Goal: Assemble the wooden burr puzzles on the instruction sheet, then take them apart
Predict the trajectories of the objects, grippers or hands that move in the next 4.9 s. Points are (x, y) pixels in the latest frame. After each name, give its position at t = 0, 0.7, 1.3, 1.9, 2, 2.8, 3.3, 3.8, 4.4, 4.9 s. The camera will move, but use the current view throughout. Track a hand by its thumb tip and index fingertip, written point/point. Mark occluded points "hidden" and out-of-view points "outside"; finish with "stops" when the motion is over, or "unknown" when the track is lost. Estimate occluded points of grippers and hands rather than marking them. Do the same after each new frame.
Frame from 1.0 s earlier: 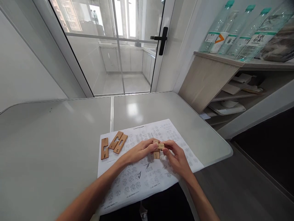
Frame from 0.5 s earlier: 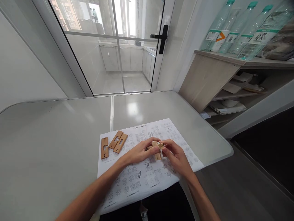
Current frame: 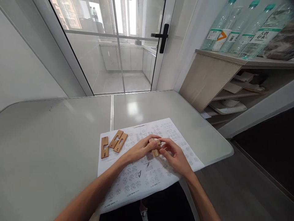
small wooden burr puzzle pieces: (156, 148) (156, 144) (155, 136) (156, 139) (156, 139) (160, 141) (158, 143) (157, 143) (157, 143) (155, 147)
left hand: (158, 141)/(162, 139) (155, 134)/(159, 141) (153, 132)/(155, 133) (158, 138)/(157, 135) (158, 138)/(157, 135) (159, 142)/(160, 137) (161, 147)/(158, 150) (155, 143)/(152, 145) (155, 142)/(151, 141) (161, 151)/(157, 142)
right hand: (160, 149)/(157, 142) (162, 147)/(161, 143) (161, 144)/(162, 143) (166, 141)/(162, 141) (165, 141)/(161, 143) (165, 141)/(165, 145) (165, 141)/(165, 143) (164, 141)/(164, 142) (163, 143)/(163, 142) (162, 143)/(159, 145)

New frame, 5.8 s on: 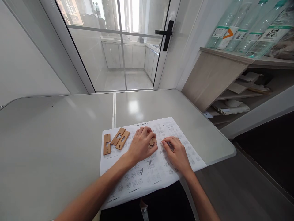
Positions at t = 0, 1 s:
small wooden burr puzzle pieces: (153, 142) (142, 137)
left hand: (155, 142)/(156, 139) (144, 141)/(147, 138)

